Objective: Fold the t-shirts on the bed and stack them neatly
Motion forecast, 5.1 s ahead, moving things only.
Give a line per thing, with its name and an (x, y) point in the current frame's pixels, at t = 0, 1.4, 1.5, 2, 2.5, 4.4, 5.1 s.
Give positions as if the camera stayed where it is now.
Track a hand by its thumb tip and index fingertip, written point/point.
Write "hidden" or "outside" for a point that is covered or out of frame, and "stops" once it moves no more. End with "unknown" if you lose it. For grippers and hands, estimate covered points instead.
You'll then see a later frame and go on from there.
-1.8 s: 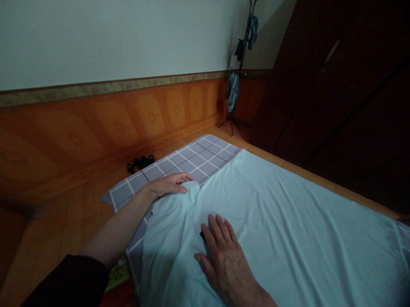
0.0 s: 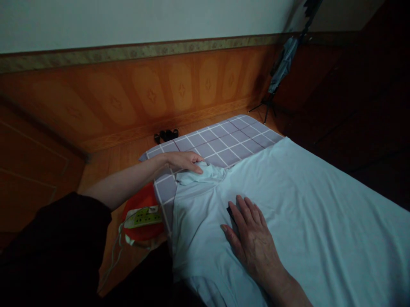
pale blue t-shirt: (291, 226) (313, 253) (312, 252) (306, 251) (315, 254) (299, 249) (276, 247)
left hand: (204, 176)/(204, 175) (221, 191)/(214, 187) (217, 189)/(210, 190) (212, 183)/(207, 183) (226, 212)/(240, 193) unknown
right hand: (225, 225)/(229, 204) (226, 238)/(220, 225) (226, 238)/(220, 225) (218, 249)/(215, 226) (233, 237)/(234, 212) outside outside

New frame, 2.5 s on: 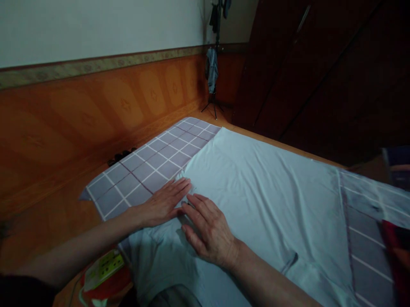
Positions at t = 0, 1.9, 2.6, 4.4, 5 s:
pale blue t-shirt: (247, 209) (236, 211) (229, 218) (230, 222) (229, 226)
right hand: (184, 229)/(181, 207) outside outside outside outside

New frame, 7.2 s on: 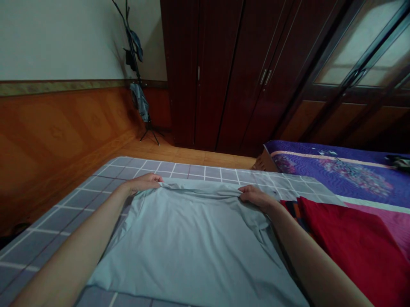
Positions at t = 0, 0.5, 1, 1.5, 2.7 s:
pale blue t-shirt: (195, 239) (194, 231) (214, 225) (202, 230) (201, 231)
left hand: (163, 188)/(164, 187) (164, 178)/(163, 180) (183, 193)/(187, 187) (160, 181)/(161, 177) (152, 182)/(149, 181)
right hand: (240, 199)/(238, 201) (235, 187)/(234, 188) (178, 266)/(180, 240) (145, 288)/(152, 241) unknown

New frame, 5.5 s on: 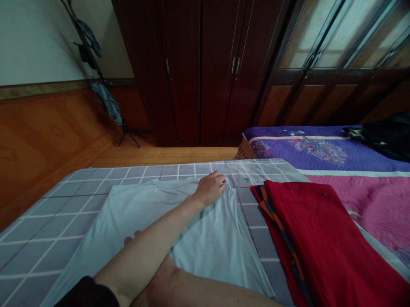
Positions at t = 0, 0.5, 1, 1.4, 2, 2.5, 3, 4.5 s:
pale blue t-shirt: (195, 237) (180, 232) (179, 232) (175, 232) (174, 233) (177, 233) (175, 234) (162, 242)
left hand: (222, 186)/(225, 186) (195, 185)/(197, 185) (171, 193)/(171, 194) (172, 192)/(174, 186) (130, 212)/(139, 201) (119, 217)/(122, 199) (127, 228)/(130, 204) (139, 246)/(146, 217)

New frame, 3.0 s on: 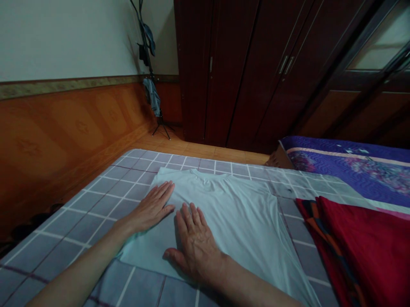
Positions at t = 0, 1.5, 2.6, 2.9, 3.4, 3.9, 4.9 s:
pale blue t-shirt: (213, 223) (201, 226) (205, 225) (205, 223) (203, 225) stops
left hand: (173, 206)/(175, 186) (183, 224)/(188, 201) (182, 223)/(188, 202) unknown
right hand: (165, 254)/(177, 213) (199, 197)/(206, 183) (237, 195)/(242, 183) (246, 199)/(245, 188) (211, 241)/(216, 212) (196, 298)/(200, 246) (280, 271)/(283, 250)

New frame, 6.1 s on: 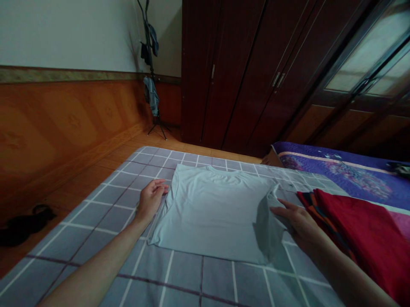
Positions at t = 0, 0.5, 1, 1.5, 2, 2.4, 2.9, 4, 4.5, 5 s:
pale blue t-shirt: (218, 211) (196, 203) (196, 198) (192, 206) (195, 203) (195, 205) (197, 206) (212, 254) (212, 248) (210, 240)
left hand: (165, 185)/(166, 182) (166, 185)/(166, 181) (169, 190)/(171, 180) (169, 190)/(170, 180) (170, 192)/(171, 180) (176, 195)/(179, 184) (174, 197)/(172, 183) (206, 231)/(211, 216) (206, 239)/(213, 216) (203, 231)/(207, 208)
right hand: (270, 207)/(266, 200) (166, 213)/(161, 206) (176, 239)/(175, 218) (226, 251)/(222, 252) (233, 248)/(230, 258) (228, 257)/(224, 254) (232, 245)/(236, 249) (241, 267)/(230, 242) (225, 223)/(226, 202) (218, 217)/(222, 196)

